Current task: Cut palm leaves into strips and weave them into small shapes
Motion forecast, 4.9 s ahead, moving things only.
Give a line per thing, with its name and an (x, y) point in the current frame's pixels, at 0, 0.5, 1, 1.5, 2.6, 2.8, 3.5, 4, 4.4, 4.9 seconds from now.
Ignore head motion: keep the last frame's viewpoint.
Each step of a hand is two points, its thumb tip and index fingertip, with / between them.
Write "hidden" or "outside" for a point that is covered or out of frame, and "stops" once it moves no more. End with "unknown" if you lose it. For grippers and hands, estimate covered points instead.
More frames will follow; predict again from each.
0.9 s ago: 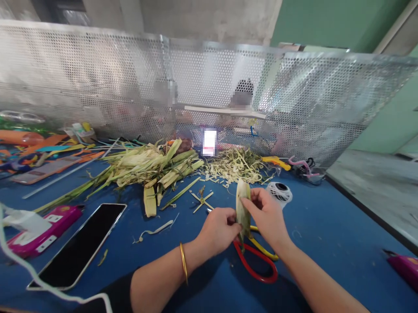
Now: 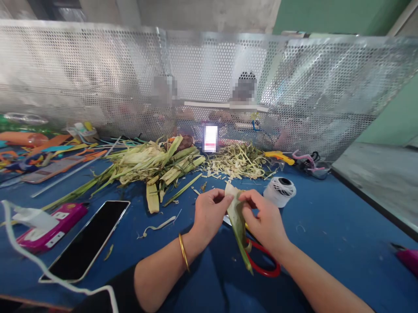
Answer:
wide pale green palm leaf: (238, 222) (241, 223) (241, 219) (239, 223) (237, 235) (235, 229) (234, 226) (231, 222) (231, 205) (228, 200)
right hand: (241, 205)/(239, 203) (244, 201)/(243, 189) (246, 199)/(245, 193) (243, 198)/(242, 189) (239, 204)/(239, 208) (235, 204)/(239, 200) (235, 205)/(238, 208) stops

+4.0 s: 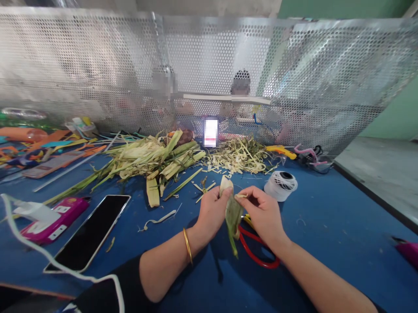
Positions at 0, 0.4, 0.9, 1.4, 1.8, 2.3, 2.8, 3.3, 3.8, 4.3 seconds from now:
wide pale green palm leaf: (231, 216) (231, 199) (228, 194) (224, 188) (215, 181) (248, 205) (319, 195) (322, 205) stops
narrow green palm leaf strip: hidden hidden (239, 198) (240, 210) (261, 209) (254, 205) (248, 202) (244, 200) (236, 192) (239, 195)
left hand: (233, 188)/(228, 201) (234, 189)/(230, 202) (232, 188)/(229, 201) (228, 186)/(226, 199) (220, 180)/(221, 192) (253, 212)/(248, 223) (249, 210)/(251, 219) (247, 200)/(244, 204) (238, 192)/(236, 198) (234, 198)/(234, 204)
right hand: (237, 197)/(237, 201) (237, 197)/(239, 203) (235, 199)/(237, 203) (242, 204)/(237, 205) (253, 205)/(252, 210) (253, 197)/(253, 203) (330, 182)/(340, 192) (241, 211)/(249, 217) (250, 210)/(251, 215) (248, 207)/(248, 214)

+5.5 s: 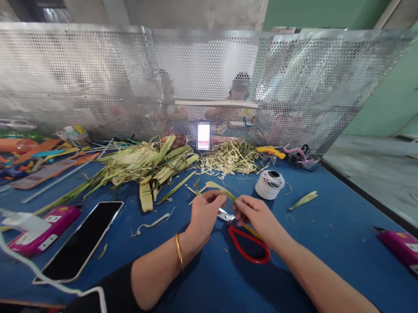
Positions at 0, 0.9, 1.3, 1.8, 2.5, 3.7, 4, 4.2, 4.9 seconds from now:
narrow green palm leaf strip: (223, 190) (234, 202) (239, 199) (224, 192) (214, 180) (214, 181) (216, 180) (216, 181) (225, 208)
scissors with red and yellow handles: (240, 229) (240, 229) (240, 229) (240, 229) (237, 218) (245, 208) (245, 208) (247, 204) (244, 221)
left hand: (227, 197)/(229, 201) (232, 200)/(232, 208) (233, 196)/(231, 207) (218, 182)/(220, 184) (215, 179)/(220, 185) (216, 180)/(216, 189) (216, 181)/(217, 190) (216, 182)/(218, 189) (228, 195)/(231, 190)
right hand: (231, 202)/(235, 212) (241, 195)/(241, 200) (248, 191)/(248, 193) (237, 197)/(239, 201) (255, 227)/(235, 205) (238, 216)/(236, 199) (238, 215)/(236, 202) (243, 208)/(243, 197) (227, 209)/(227, 211)

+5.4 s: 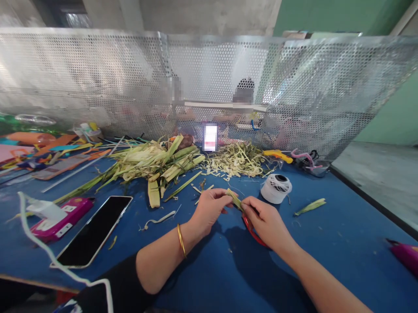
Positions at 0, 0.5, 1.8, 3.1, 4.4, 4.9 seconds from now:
narrow green palm leaf strip: (236, 201) (239, 205) (241, 205) (234, 197) (224, 184) (223, 187)
scissors with red and yellow handles: (249, 222) (249, 222) (249, 222) (251, 215) (247, 213) (252, 208)
left hand: (233, 200)/(238, 202) (235, 203)/(242, 205) (240, 206)/(242, 200) (230, 197)/(229, 206) (220, 186)/(222, 194) (223, 184)/(224, 192)
right hand: (242, 205)/(243, 216) (242, 209)/(242, 211) (245, 205)/(246, 213) (259, 227)/(251, 215) (238, 217)/(238, 208) (243, 207)/(247, 203)

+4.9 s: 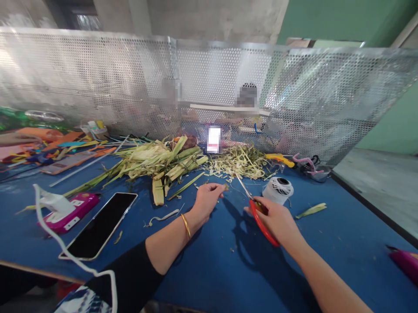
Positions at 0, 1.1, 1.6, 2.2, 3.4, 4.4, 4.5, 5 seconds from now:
narrow green palm leaf strip: (226, 188) (234, 221) (232, 223) (232, 224) (230, 195) (233, 194) (236, 193) (234, 197)
left hand: (226, 184)/(227, 192) (229, 217)/(228, 220) (230, 221)/(227, 224) (231, 218)/(227, 217) (233, 204)/(230, 209) (234, 209)/(233, 208) (234, 209)/(234, 207) (241, 214)/(235, 210)
right hand: (246, 207)/(249, 204) (239, 214)/(237, 216) (229, 181)/(226, 173) (238, 224)/(227, 215) (233, 217)/(227, 203) (236, 210)/(235, 214) (236, 210)/(236, 215) (237, 210)/(240, 204)

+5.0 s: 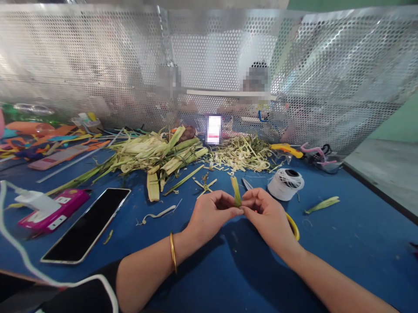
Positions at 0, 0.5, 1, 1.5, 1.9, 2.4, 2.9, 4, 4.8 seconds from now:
left hand: (244, 211)/(237, 207) (248, 213)/(233, 211) (242, 208)/(236, 209) (240, 205)/(232, 209) (240, 204)/(234, 210) (243, 206)/(238, 210) (240, 204)/(236, 211) stops
right hand: (240, 206)/(243, 200) (238, 209)/(243, 203) (238, 208)/(244, 203) (245, 208)/(234, 212) (241, 207)/(238, 212) (242, 206)/(242, 208) (241, 201)/(242, 199) (247, 207)/(236, 210) (241, 205)/(239, 210)

